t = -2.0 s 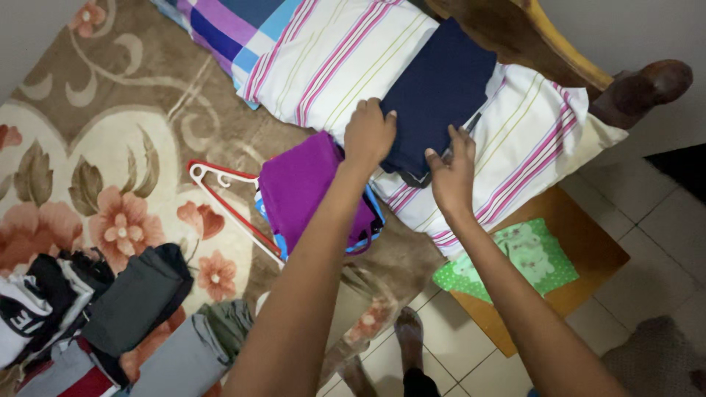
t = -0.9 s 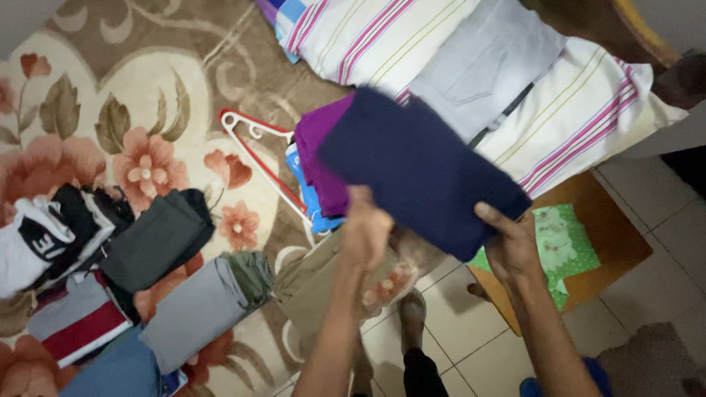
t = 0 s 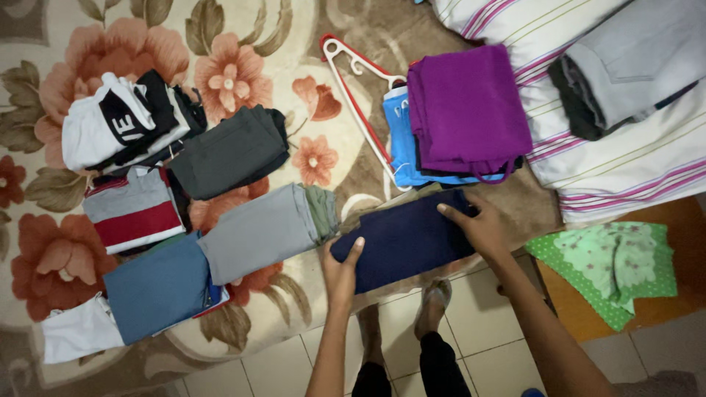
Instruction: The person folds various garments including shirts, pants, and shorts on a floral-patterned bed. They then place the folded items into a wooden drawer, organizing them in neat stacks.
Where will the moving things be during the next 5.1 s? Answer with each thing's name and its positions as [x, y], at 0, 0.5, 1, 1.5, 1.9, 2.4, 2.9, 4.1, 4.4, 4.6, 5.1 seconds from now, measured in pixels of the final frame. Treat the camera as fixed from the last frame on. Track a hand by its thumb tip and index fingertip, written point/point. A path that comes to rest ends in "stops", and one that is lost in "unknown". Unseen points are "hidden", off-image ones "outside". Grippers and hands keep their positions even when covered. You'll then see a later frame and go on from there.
folded light gray jeans: [640, 61] [640, 61] [640, 61] [640, 61] [640, 61] [640, 61] [640, 61] [660, 66] [685, 85] [635, 122] [470, 208]
left hand: [360, 240]/[347, 237] [357, 241]/[325, 237] [382, 214]/[368, 192] [377, 210]/[367, 190] [374, 212]/[365, 193] [369, 225]/[355, 204] [510, 139]/[497, 110] [656, 63]/[636, 51] [660, 98]/[640, 77] [609, 140]/[586, 117] [392, 179]/[418, 181]
right hand: [443, 210]/[453, 200] [438, 211]/[458, 191] [402, 223]/[398, 190] [401, 219]/[392, 187] [401, 218]/[390, 185] [394, 227]/[388, 198] [572, 153]/[593, 140] [658, 118]/[655, 112] outside/[676, 150] [647, 195]/[632, 183] [506, 244]/[502, 232]

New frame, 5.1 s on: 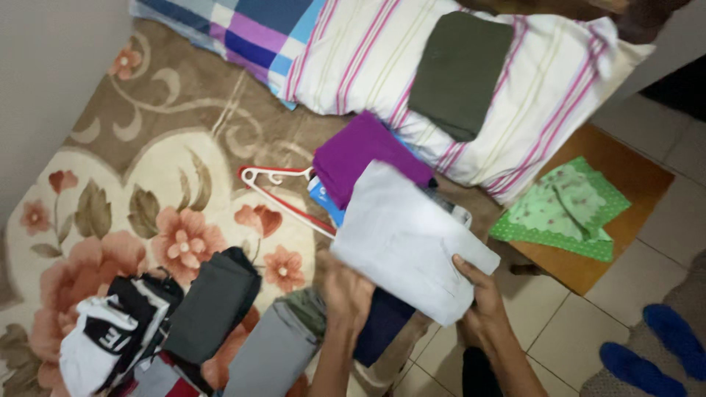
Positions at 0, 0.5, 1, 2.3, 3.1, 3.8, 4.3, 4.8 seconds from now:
folded light gray jeans: [410, 243] [366, 317] [350, 317] [329, 297] stops
folded dark olive green garment: [460, 75] [460, 75] [460, 75] [460, 75] [460, 75] [431, 52] [446, 43] [455, 114]
left hand: [331, 254]/[358, 238] [337, 332]/[341, 335] [321, 341]/[321, 337] [353, 302]/[330, 279] [421, 183]/[409, 171] [415, 88]/[395, 106] [426, 67]/[408, 69] [394, 154]/[378, 133]
right hand: [454, 259]/[450, 245] [374, 278]/[380, 257] [359, 283]/[369, 257] [343, 286]/[333, 254] [454, 141]/[461, 127] [476, 131]/[471, 131] [485, 138]/[477, 141] [556, 139]/[501, 145]

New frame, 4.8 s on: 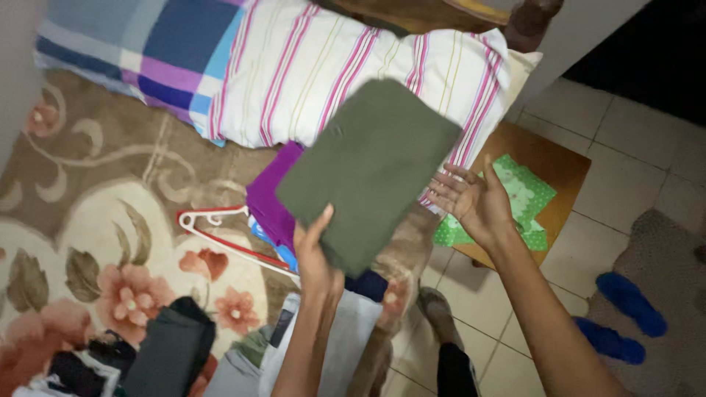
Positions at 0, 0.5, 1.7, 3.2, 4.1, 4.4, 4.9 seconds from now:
folded dark olive green garment: [370, 174] [445, 351] outside outside stops
left hand: [329, 214]/[313, 190] [386, 327]/[385, 271] outside outside outside outside outside
right hand: [489, 154]/[442, 166] [528, 359]/[505, 312] outside outside outside outside outside

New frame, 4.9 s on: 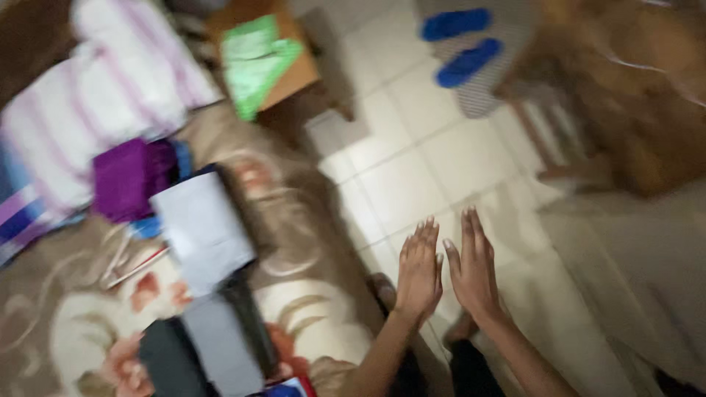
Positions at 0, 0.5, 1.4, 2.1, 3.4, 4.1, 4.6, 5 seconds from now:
folded light gray jeans: [204, 232] [204, 232] [219, 252] [365, 223] outside outside outside outside
left hand: [438, 256]/[433, 226] [237, 284]/[214, 273] [200, 270]/[183, 267] [330, 263]/[324, 244] outside outside/[688, 201] outside outside
right hand: [448, 243]/[467, 212] [272, 252]/[284, 227] [222, 250]/[232, 233] [398, 236]/[403, 219] outside outside outside outside

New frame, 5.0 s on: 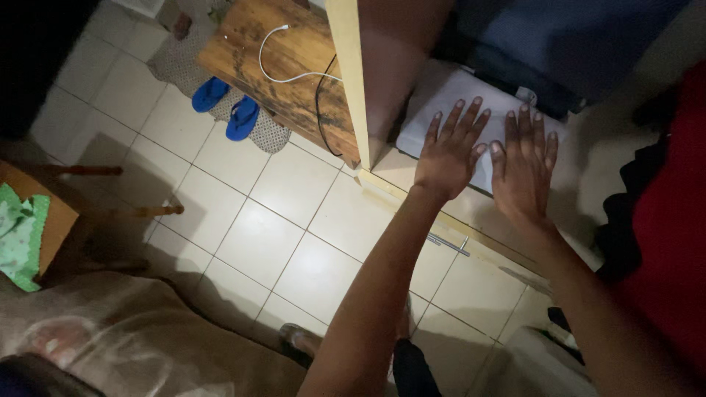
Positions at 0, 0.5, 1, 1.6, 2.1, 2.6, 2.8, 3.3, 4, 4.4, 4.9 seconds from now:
folded navy blue garment: [20, 386] [20, 386] [20, 386] [20, 386] outside outside outside outside [328, 263] [473, 223] [483, 127]
left hand: [484, 145]/[487, 111] [478, 156]/[473, 114] [310, 277]/[306, 248] outside outside outside outside outside [276, 281]/[278, 264] [419, 226]/[412, 205] [438, 115]/[421, 108]
right hand: [495, 145]/[513, 114] [497, 145]/[512, 137] [348, 241]/[356, 220] outside/[90, 389] outside/[45, 396] outside outside [102, 369]/[108, 359] [403, 264]/[401, 247] [528, 281]/[543, 232] [538, 142]/[551, 158]

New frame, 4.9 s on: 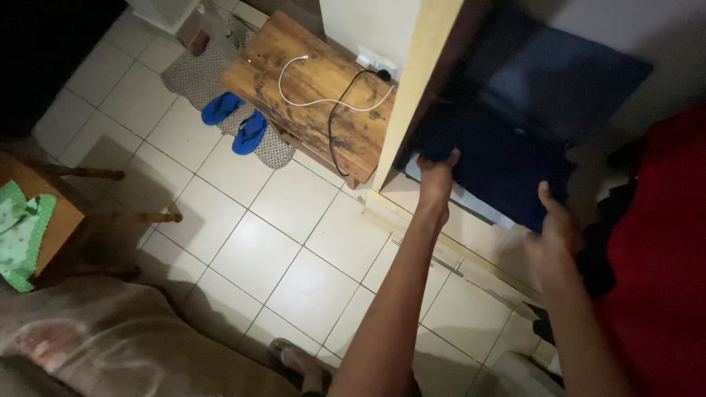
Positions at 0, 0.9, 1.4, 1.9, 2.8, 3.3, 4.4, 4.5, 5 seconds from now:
folded navy blue garment: [494, 163] [481, 158] [481, 158] [478, 163] [470, 179] [470, 179] hidden hidden hidden
folded khaki garment: [22, 378] [22, 378] [22, 378] [22, 378] [22, 378] [22, 378] [22, 378] [22, 378] outside
left hand: [456, 148]/[439, 141] [472, 178]/[451, 151] [468, 179]/[442, 154] [440, 178]/[427, 189] [492, 163]/[469, 129] [469, 208]/[447, 179] outside outside outside
right hand: [544, 180]/[553, 196] [488, 170]/[502, 138] [489, 169]/[504, 137] [482, 149]/[514, 125] [474, 159]/[475, 128] [464, 177]/[472, 142] [85, 388]/[88, 373] [75, 380]/[83, 366] outside/[49, 390]

